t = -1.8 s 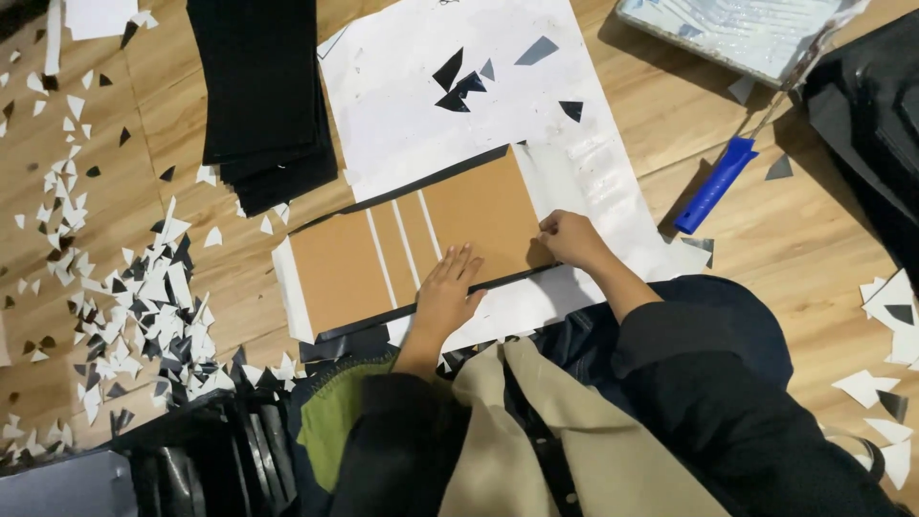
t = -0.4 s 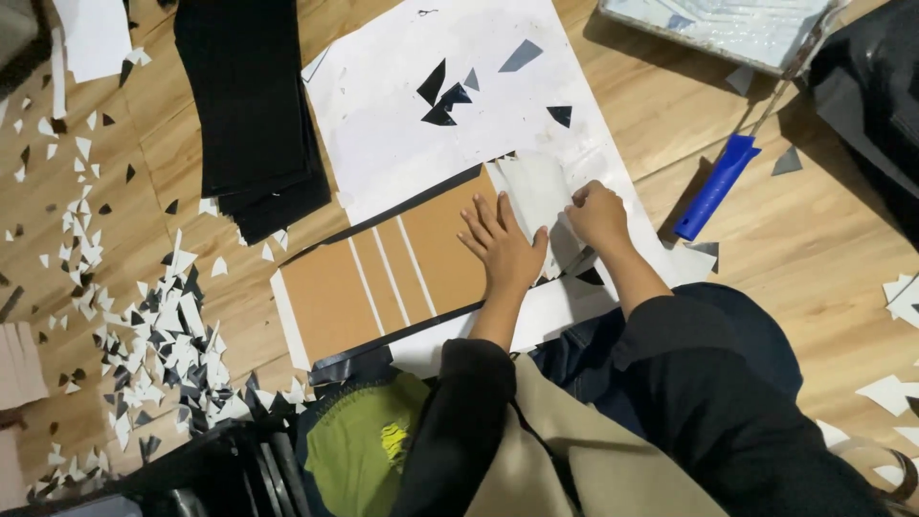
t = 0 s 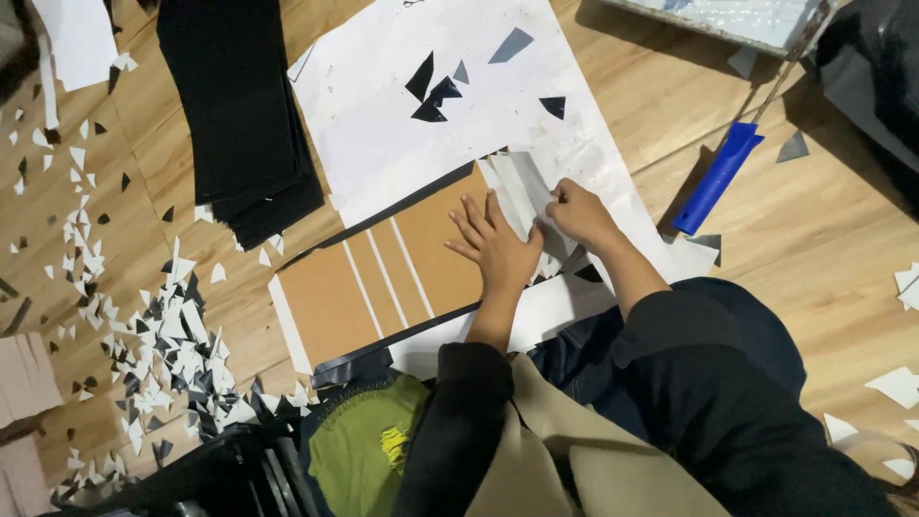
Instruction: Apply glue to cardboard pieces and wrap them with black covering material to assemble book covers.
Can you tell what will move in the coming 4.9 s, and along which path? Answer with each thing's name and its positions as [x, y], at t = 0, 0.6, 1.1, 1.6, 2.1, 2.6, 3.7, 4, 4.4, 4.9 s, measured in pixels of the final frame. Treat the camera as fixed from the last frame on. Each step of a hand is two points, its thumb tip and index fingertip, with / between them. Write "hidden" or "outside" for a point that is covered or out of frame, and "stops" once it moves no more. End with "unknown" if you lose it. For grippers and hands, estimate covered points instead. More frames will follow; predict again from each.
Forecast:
left hand: [538, 226]/[489, 193] [517, 235]/[479, 197] [532, 224]/[482, 194] [526, 225]/[479, 193] [505, 233]/[460, 203] [545, 214]/[499, 179] [513, 238]/[487, 208] [493, 224]/[474, 206] [541, 222]/[510, 192] [544, 225]/[500, 187]
right hand: [552, 210]/[555, 208] [562, 208]/[568, 202] [557, 207]/[562, 203] [549, 203]/[543, 205] [544, 212]/[543, 203] [560, 207]/[558, 199] [549, 214]/[559, 212] [510, 203]/[501, 238] [558, 220]/[544, 215] [562, 216]/[562, 216]

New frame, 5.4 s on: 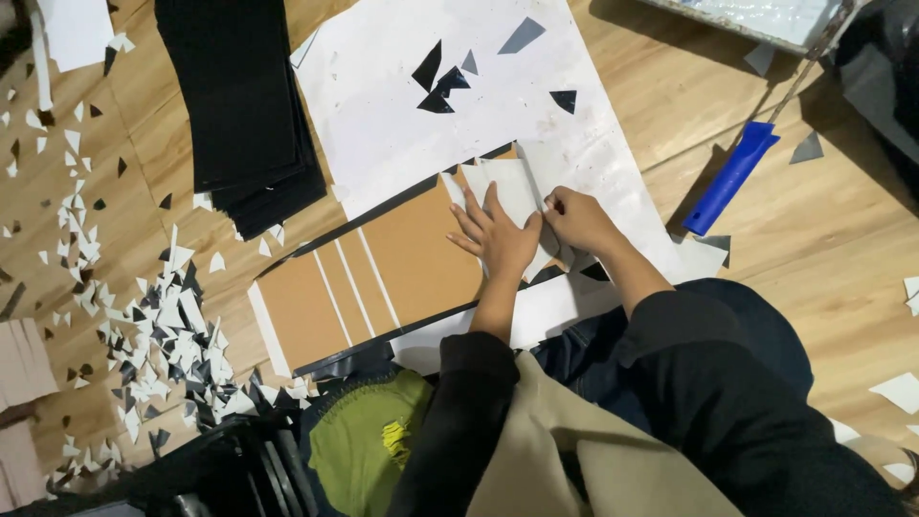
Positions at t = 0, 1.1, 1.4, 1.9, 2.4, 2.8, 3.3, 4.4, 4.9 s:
left hand: [537, 218]/[492, 187] [539, 214]/[480, 189] [536, 211]/[482, 187] [533, 211]/[474, 187] [524, 219]/[467, 193] stops
right hand: [546, 209]/[550, 215] [555, 206]/[560, 202] [545, 205]/[547, 204] [548, 210]/[545, 200] [542, 217]/[530, 199] [553, 203]/[549, 190] [562, 202]/[562, 201] [539, 211]/[542, 211] [562, 202]/[572, 196]

